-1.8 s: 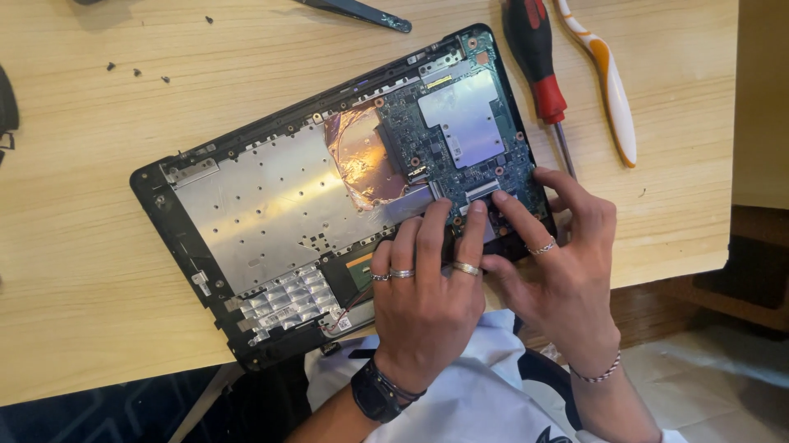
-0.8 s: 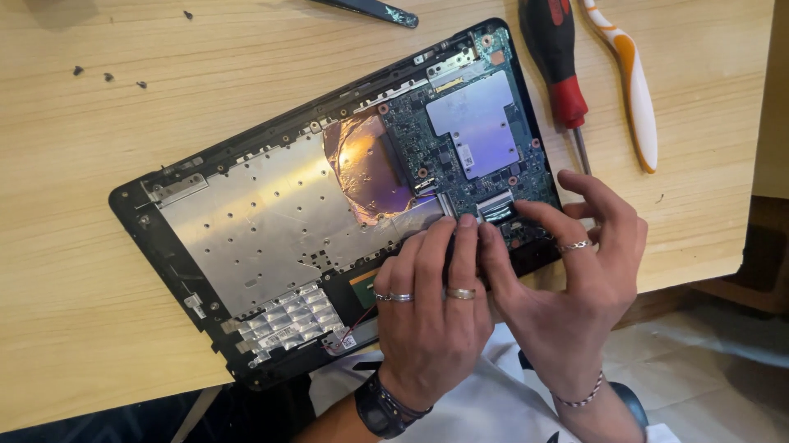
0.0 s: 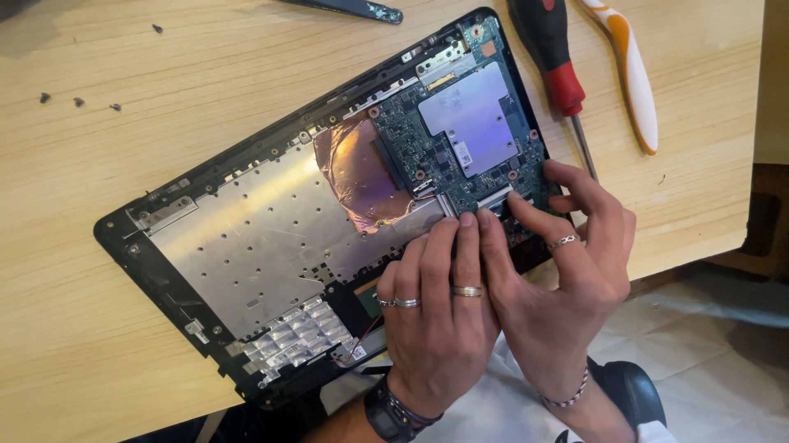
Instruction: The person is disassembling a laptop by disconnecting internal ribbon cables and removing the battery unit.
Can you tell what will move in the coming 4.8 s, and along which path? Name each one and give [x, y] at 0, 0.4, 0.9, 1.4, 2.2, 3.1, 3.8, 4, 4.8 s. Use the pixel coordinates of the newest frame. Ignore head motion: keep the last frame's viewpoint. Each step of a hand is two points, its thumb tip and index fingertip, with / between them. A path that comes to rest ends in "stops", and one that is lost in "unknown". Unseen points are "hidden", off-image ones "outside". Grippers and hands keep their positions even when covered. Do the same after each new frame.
right hand: [491, 202]/[505, 200] [491, 204]/[515, 194] [492, 196]/[507, 196] [496, 203]/[514, 194] [495, 202]/[514, 193] [492, 241]/[491, 209] [515, 235]/[514, 203] [510, 236]/[510, 200] [515, 239]/[510, 209]

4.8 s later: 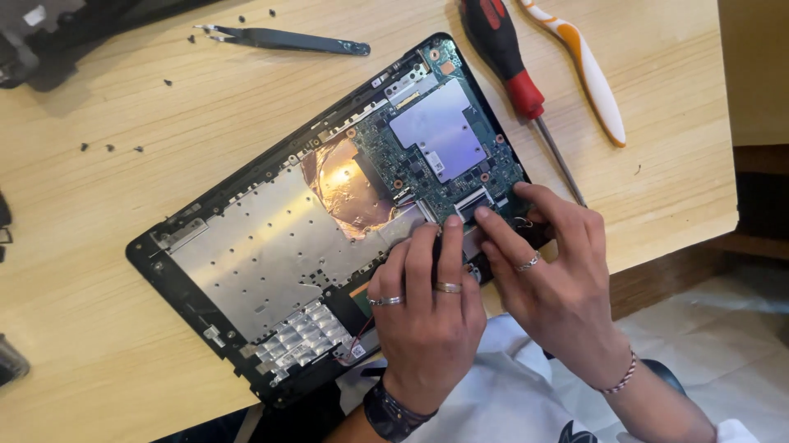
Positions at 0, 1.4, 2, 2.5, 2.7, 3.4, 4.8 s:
red and black screwdriver: [524, 92] [524, 92] [534, 53] outside outside outside hidden
left hand: [454, 266]/[455, 222] [330, 287]/[319, 227] [394, 179]/[369, 102] outside outside outside [162, 82]/[128, 65]
right hand: [491, 238]/[482, 211] [509, 115]/[519, 45] [509, 14]/outside outside outside outside unknown

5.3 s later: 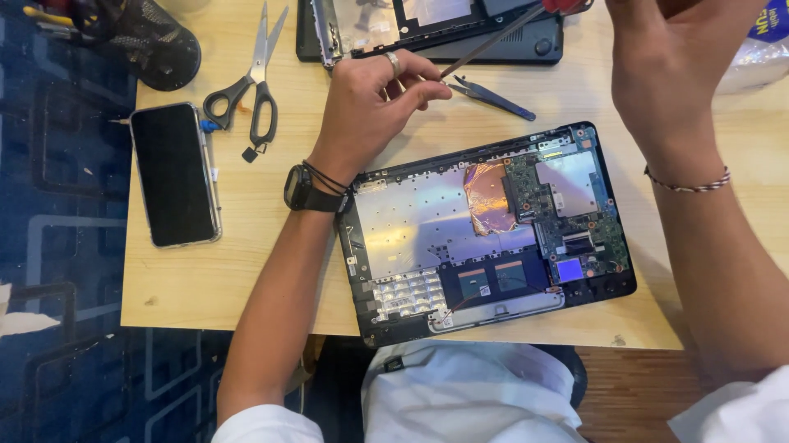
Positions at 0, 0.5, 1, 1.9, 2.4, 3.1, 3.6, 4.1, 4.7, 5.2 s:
red and black screwdriver: hidden outside outside outside outside [576, 179] [560, 301] [576, 180] [610, 158] [553, 308]
black L-shaped laptop battery: outside outside outside outside outside [462, 114] [462, 215] [443, 195] [385, 185] [367, 223]
left hand: [450, 89]/[440, 90] [355, 19]/[344, 28] outside/[292, 15] outside/[311, 24] [324, 11]/[323, 20] [322, 14]/[341, 59] [402, 70]/[404, 98] [432, 155]/[427, 152] [375, 142]/[371, 141] [342, 194]/[338, 190]

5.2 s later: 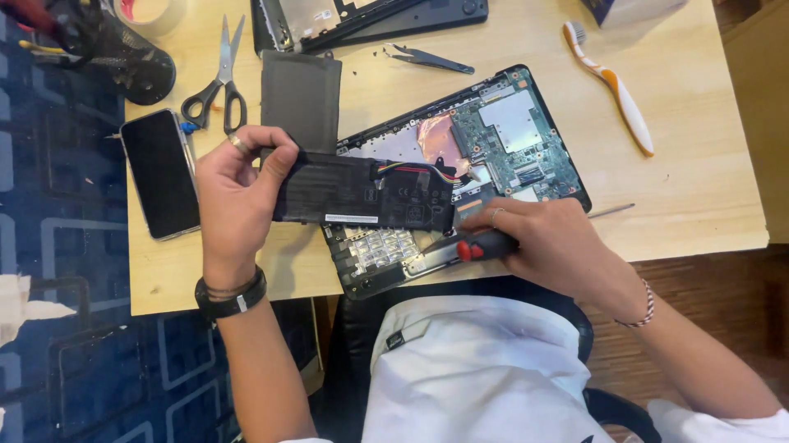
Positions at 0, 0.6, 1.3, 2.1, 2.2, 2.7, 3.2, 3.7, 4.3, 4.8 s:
red and black screwdriver: [518, 237] [546, 280] [546, 286] [545, 290] [545, 290] [544, 292] [544, 293] [545, 289] [543, 258] [547, 255]
black L-shaped laptop battery: [333, 185] [388, 219] [389, 223] [395, 222] [395, 221] [397, 221] [401, 216] [408, 216] [410, 215] [408, 224]
left hand: [294, 146]/[292, 146] [348, 202]/[351, 204] [346, 202]/[350, 209] [359, 201]/[362, 209] [358, 200]/[362, 209] [359, 203]/[362, 209] [366, 194]/[368, 202] [394, 214]/[390, 215] [391, 178]/[384, 187] [371, 168]/[368, 177]
right hand: [511, 245]/[469, 224] [531, 282]/[488, 262] [531, 294]/[486, 260] [525, 292]/[488, 262] [528, 293]/[488, 262] [517, 291]/[489, 261] [510, 288]/[487, 260] [503, 288]/[485, 258] [545, 262]/[493, 208] [500, 241]/[496, 204]

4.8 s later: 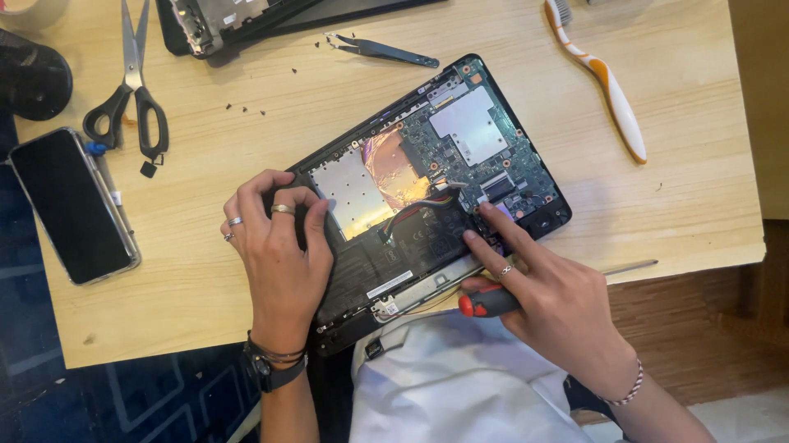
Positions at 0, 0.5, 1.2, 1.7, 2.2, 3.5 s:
red and black screwdriver: [524, 295] [524, 305] [618, 300] [779, 142] [647, 17] [610, 41]
black L-shaped laptop battery: [367, 258] [365, 262] [361, 265] [354, 270] stops
open laptop chassis with motherboard: [404, 206] [401, 208] [389, 217] stops
left hand: [317, 199]/[315, 209] [303, 200]/[296, 208] [303, 205]/[297, 216] [387, 132]/[391, 147] [401, 50]/[404, 100] [410, 64]/[415, 96]
right hand: [472, 275]/[465, 238] [472, 282]/[473, 270] [555, 263]/[561, 248] outside/[774, 104] outside outside/[615, 21]

